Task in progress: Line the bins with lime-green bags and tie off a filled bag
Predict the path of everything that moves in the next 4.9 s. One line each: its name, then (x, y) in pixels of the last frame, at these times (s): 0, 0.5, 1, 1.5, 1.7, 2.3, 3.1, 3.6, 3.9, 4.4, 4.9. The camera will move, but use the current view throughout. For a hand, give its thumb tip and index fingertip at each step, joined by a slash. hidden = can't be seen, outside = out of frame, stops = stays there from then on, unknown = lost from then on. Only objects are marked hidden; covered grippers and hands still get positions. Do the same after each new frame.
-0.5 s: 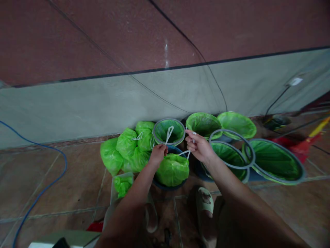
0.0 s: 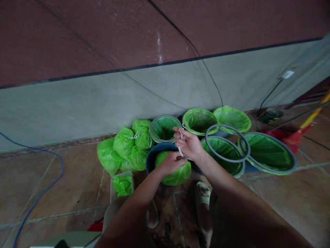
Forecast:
lime-green bag with white drawstring: (174, 171) (168, 168) (169, 172) (170, 171) (171, 169) (173, 169) (168, 168) stops
left hand: (186, 159)/(185, 163) (171, 148)/(172, 150) (172, 154)/(177, 152) (172, 148)/(175, 148) (173, 149)/(174, 151) (173, 149)/(175, 150) (169, 142)/(168, 149) (171, 147)/(172, 149) (170, 146)/(171, 150) (170, 149)/(169, 148) (165, 149)/(170, 146)
right hand: (179, 129)/(175, 130) (174, 152)/(175, 157) (172, 154)/(171, 155) (172, 149)/(171, 151) (179, 144)/(177, 144) unknown

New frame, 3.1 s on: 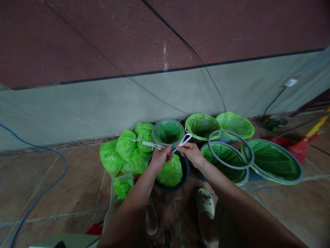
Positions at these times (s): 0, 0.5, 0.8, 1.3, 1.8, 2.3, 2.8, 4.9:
lime-green bag with white drawstring: (170, 172) (170, 172) (170, 173) (170, 172) (171, 173) (172, 174) (170, 172) (124, 132)
left hand: (172, 145)/(171, 152) (174, 151)/(175, 152) (173, 150)/(174, 153) (173, 153)/(172, 152) (168, 152)/(173, 150) (174, 151)/(174, 150) (168, 152)/(169, 153) (113, 139)/(117, 138)
right hand: (174, 147)/(177, 150) (173, 152)/(167, 150) (171, 153)/(169, 147) (174, 155)/(174, 157) (175, 153)/(175, 157) (173, 152)/(175, 155) (183, 152)/(181, 154) (114, 127)/(115, 128)

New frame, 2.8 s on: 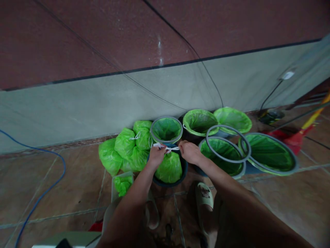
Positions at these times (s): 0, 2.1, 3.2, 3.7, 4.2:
lime-green bag with white drawstring: (169, 168) (121, 130) (107, 139) stops
left hand: (166, 148)/(167, 149) (109, 137)/(114, 137) unknown
right hand: (180, 148)/(179, 150) (110, 126)/(111, 127) unknown

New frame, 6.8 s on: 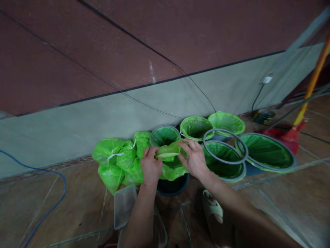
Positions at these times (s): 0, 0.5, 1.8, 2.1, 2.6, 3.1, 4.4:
lime-green plastic bag: (172, 163) (179, 166) (178, 170) (177, 172) (180, 167) (178, 170) (171, 178)
left hand: (155, 158)/(160, 151) (168, 158)/(169, 152) (162, 160)/(165, 162) (162, 159)/(164, 160) (163, 160)/(166, 159) (157, 156)/(162, 153) (158, 158)/(161, 147)
right hand: (181, 154)/(178, 143) (189, 147)/(188, 149) (186, 150)/(183, 152) (178, 154)/(176, 153) (189, 145)/(187, 146) (182, 152)/(179, 141) (172, 163)/(168, 144)

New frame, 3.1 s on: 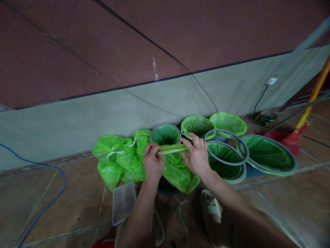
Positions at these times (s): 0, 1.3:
lime-green plastic bag: (178, 169) (171, 177)
right hand: (182, 151)/(180, 140) (172, 162)/(168, 143)

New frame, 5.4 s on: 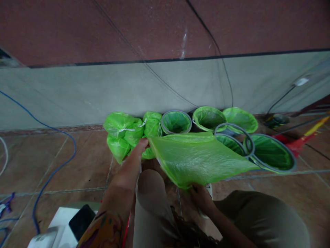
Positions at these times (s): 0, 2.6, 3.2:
lime-green plastic bag: (196, 158) (187, 194) (190, 198)
left hand: (153, 138)/(153, 139) (160, 185)/(153, 167) (159, 185)/(153, 170)
right hand: (191, 189)/(188, 192) (215, 173)/(208, 183) (238, 165)/(230, 164)

